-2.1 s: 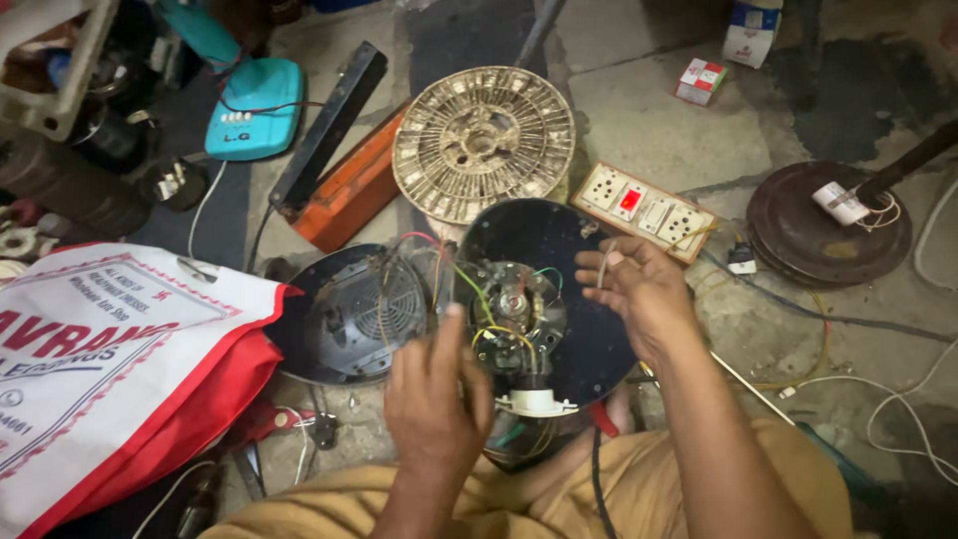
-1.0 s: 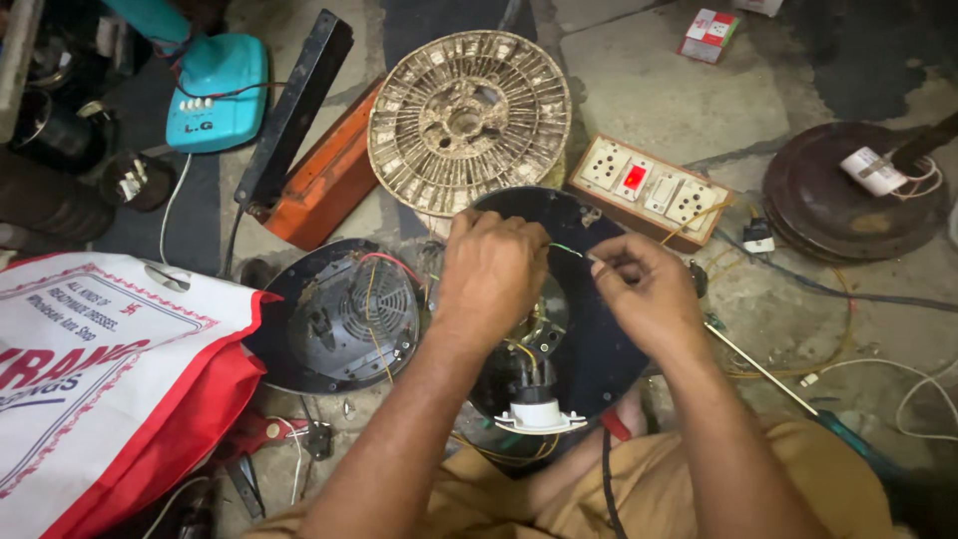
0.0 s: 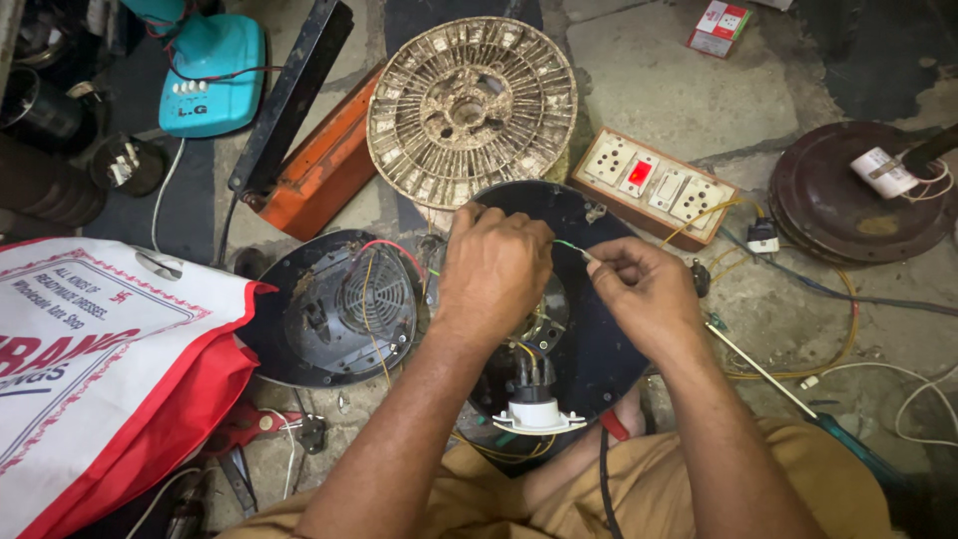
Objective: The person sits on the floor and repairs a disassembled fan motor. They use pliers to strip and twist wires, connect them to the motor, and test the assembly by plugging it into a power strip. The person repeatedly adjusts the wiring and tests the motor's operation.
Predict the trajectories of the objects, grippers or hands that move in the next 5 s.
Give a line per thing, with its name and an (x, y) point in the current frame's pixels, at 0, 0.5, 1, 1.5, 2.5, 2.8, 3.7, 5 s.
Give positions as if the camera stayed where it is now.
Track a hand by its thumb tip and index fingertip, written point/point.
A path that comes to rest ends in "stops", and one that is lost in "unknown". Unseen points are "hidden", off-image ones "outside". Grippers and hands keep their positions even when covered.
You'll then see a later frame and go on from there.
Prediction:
black motor housing with motor: (545, 299) (547, 300) (545, 301) (547, 301) (545, 305) (549, 303) (531, 328) (499, 321)
thin whitish wire sleeve: (591, 258) (584, 257) (579, 256) (566, 257) (567, 256) (563, 257) (500, 256) (500, 256)
left hand: (540, 246)/(537, 249) (545, 249)/(541, 250) (551, 254)/(546, 254) (530, 269)/(533, 262) (538, 258)/(536, 259) (544, 263)/(539, 260) (496, 280)/(483, 279) (464, 274)/(448, 273)
right hand: (591, 266)/(590, 259) (586, 262)/(580, 256) (582, 264)/(582, 254) (576, 267)/(576, 258) (588, 257)/(580, 246) (581, 257)/(579, 263) (679, 275)/(666, 256) (722, 267)/(721, 252)

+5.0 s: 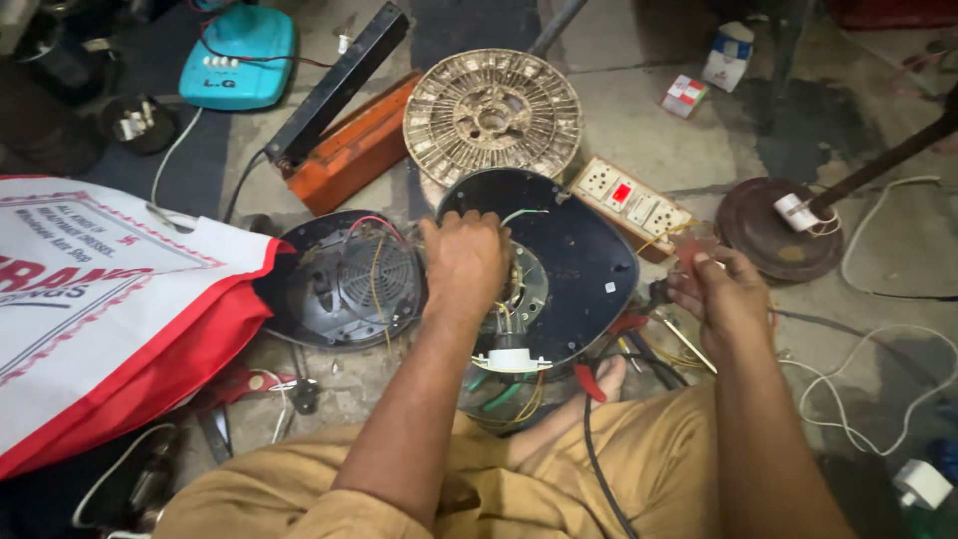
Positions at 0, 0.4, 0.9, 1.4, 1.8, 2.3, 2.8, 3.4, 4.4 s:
black motor housing with motor: (533, 269) (534, 267) (521, 268) (521, 268) (521, 268) (521, 268) (522, 266) (533, 260) (514, 262)
larger reddish sandpaper piece: (690, 249) (661, 246) (540, 239) (539, 255) (630, 232) hidden hidden hidden hidden
small torn sandpaper scrap: hidden hidden hidden hidden (482, 218) (521, 209) (563, 270) (531, 276) (569, 260)
left hand: (506, 232)/(491, 231) (522, 227)/(501, 206) (549, 255)/(542, 228) (533, 234)/(523, 234) (500, 210)/(497, 210) (514, 230)/(510, 191) (465, 203)/(446, 162) (477, 232)/(449, 166) (463, 221)/(448, 170)
right hand: (702, 262)/(702, 252) (668, 255)/(683, 210) (561, 243)/(561, 209) (547, 231)/(538, 239) (651, 228)/(642, 227) (573, 243)/(577, 225) (554, 272)/(563, 273) (531, 267)/(531, 280) (570, 253)/(581, 257)

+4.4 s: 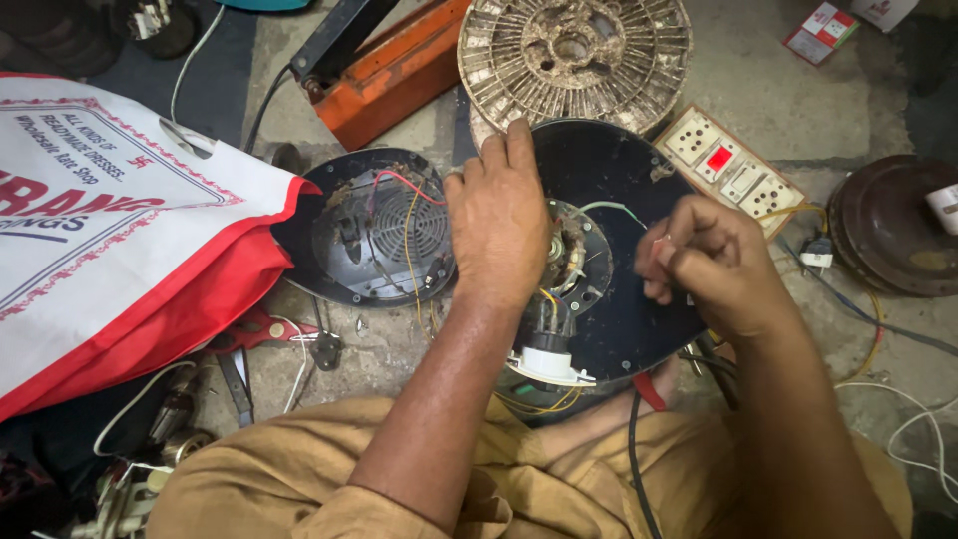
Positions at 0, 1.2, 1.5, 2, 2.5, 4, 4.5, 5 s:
black motor housing with motor: (587, 252) (604, 254) (605, 256) (603, 253) (599, 253) (620, 259) stops
small torn sandpaper scrap: (659, 255) (616, 255) (598, 263) (599, 260) (610, 268) (657, 265) (623, 264) (620, 270)
left hand: (524, 188)/(513, 118) (536, 198)/(511, 118) (529, 192)/(513, 119) (533, 196)/(512, 118) (523, 182)/(512, 118) (571, 187)/(560, 124) stops
right hand: (662, 246)/(676, 253) (613, 247)/(610, 235) (599, 251)/(592, 242) (612, 241)/(610, 228) (610, 254)/(606, 247) (663, 257)/(662, 244) (632, 257)/(630, 237) (623, 256)/(621, 251)

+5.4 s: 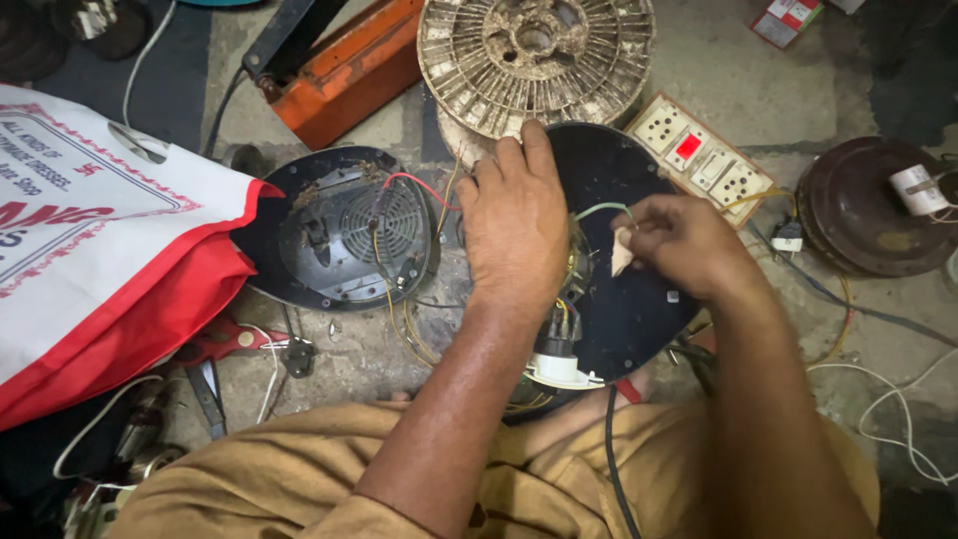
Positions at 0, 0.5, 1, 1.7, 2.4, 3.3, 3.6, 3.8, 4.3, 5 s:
small torn sandpaper scrap: (621, 252) (623, 236) (585, 259) (595, 272) (625, 244) (576, 264) (574, 262) (575, 261) (578, 260) (600, 258)
left hand: (538, 180)/(522, 118) (535, 181)/(520, 118) (535, 184)/(517, 116) (536, 183)/(518, 121) (525, 183)/(511, 116) (513, 181)/(498, 112) (516, 179)/(500, 113) (512, 179)/(498, 114) (516, 181)/(501, 113) (506, 178)/(493, 113)
right hand: (624, 242)/(621, 230) (626, 242)/(623, 224) (593, 258)/(589, 246) (597, 251)/(596, 230) (632, 232)/(632, 211) (574, 270)/(577, 263) (572, 250)/(573, 260) (605, 229)/(595, 238) (578, 258)/(576, 261) (591, 249)/(584, 249)

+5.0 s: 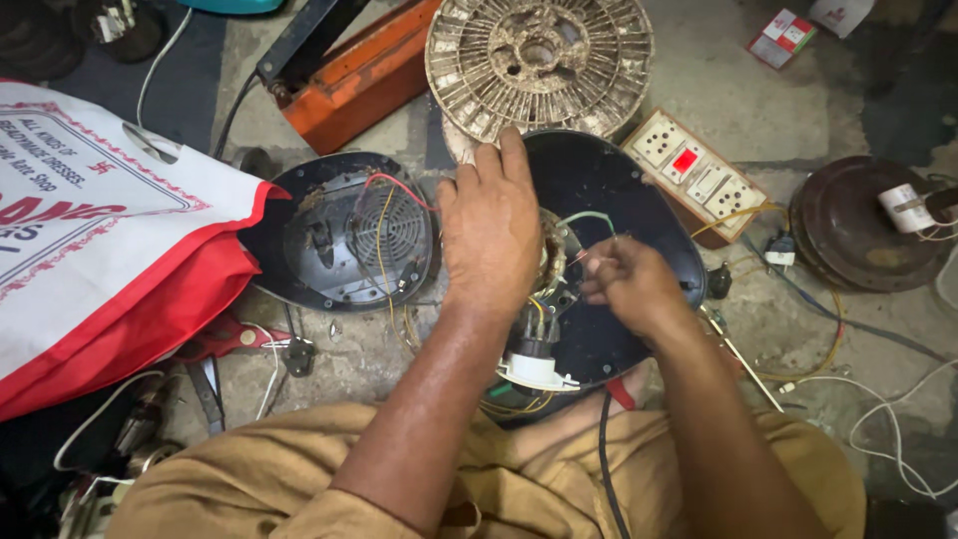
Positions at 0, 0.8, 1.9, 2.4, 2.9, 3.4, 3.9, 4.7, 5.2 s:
small torn sandpaper scrap: (599, 269) hidden (573, 263) (602, 285) (616, 242) (620, 236) (619, 264) (588, 276) (612, 267)
left hand: (510, 190)/(500, 128) (499, 188)/(490, 128) (501, 190)/(491, 131) (510, 193)/(498, 130) (527, 193)/(514, 130) (527, 195)/(514, 132) (526, 194)/(516, 131) (531, 200)/(519, 133) (530, 201)/(520, 134)
right hand: (590, 261)/(584, 261) (625, 227)/(619, 228) (571, 262)/(569, 243) (601, 276)/(598, 270) (617, 241)/(611, 229) (628, 238)/(631, 220) (623, 272)/(630, 265) (597, 283)/(597, 273) (667, 269)/(663, 249)

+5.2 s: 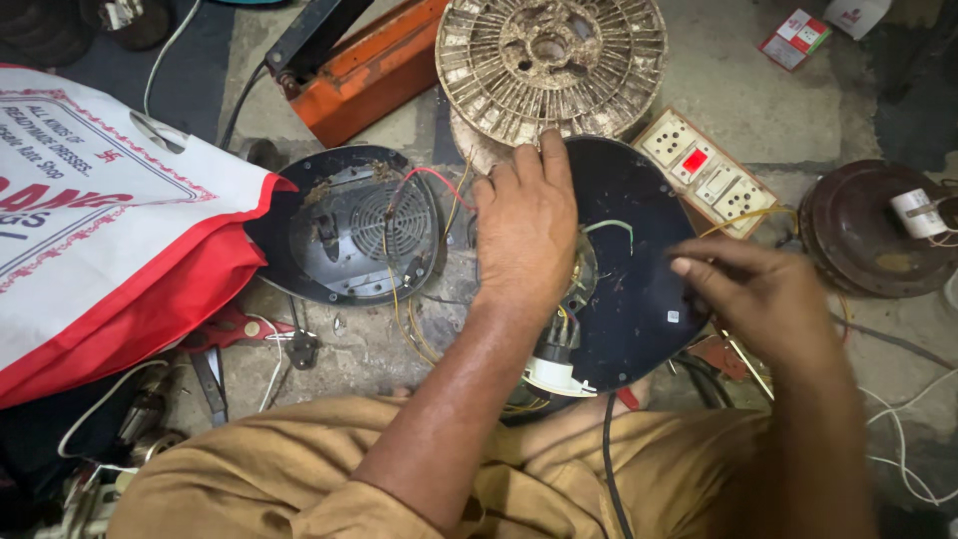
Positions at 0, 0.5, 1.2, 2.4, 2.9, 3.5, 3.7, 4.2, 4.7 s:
small torn sandpaper scrap: (626, 266) (651, 258) (614, 276) (610, 282) (608, 280) (598, 279) (655, 262) (664, 261) (619, 271)
left hand: (546, 197)/(539, 128) (557, 186)/(547, 131) (556, 192)/(544, 131) (552, 192)/(541, 127) (551, 191)/(540, 125) (552, 190)/(541, 125) (550, 192)/(541, 125) (545, 196)/(537, 123) (520, 187)/(517, 125)
right hand: (684, 270)/(680, 250) (656, 279)/(653, 244) (602, 280)/(610, 263) (613, 270)/(612, 256) (607, 285)/(606, 272) (605, 269)/(601, 262) (634, 269)/(635, 253) (634, 265)/(633, 252) (615, 273)/(614, 262)

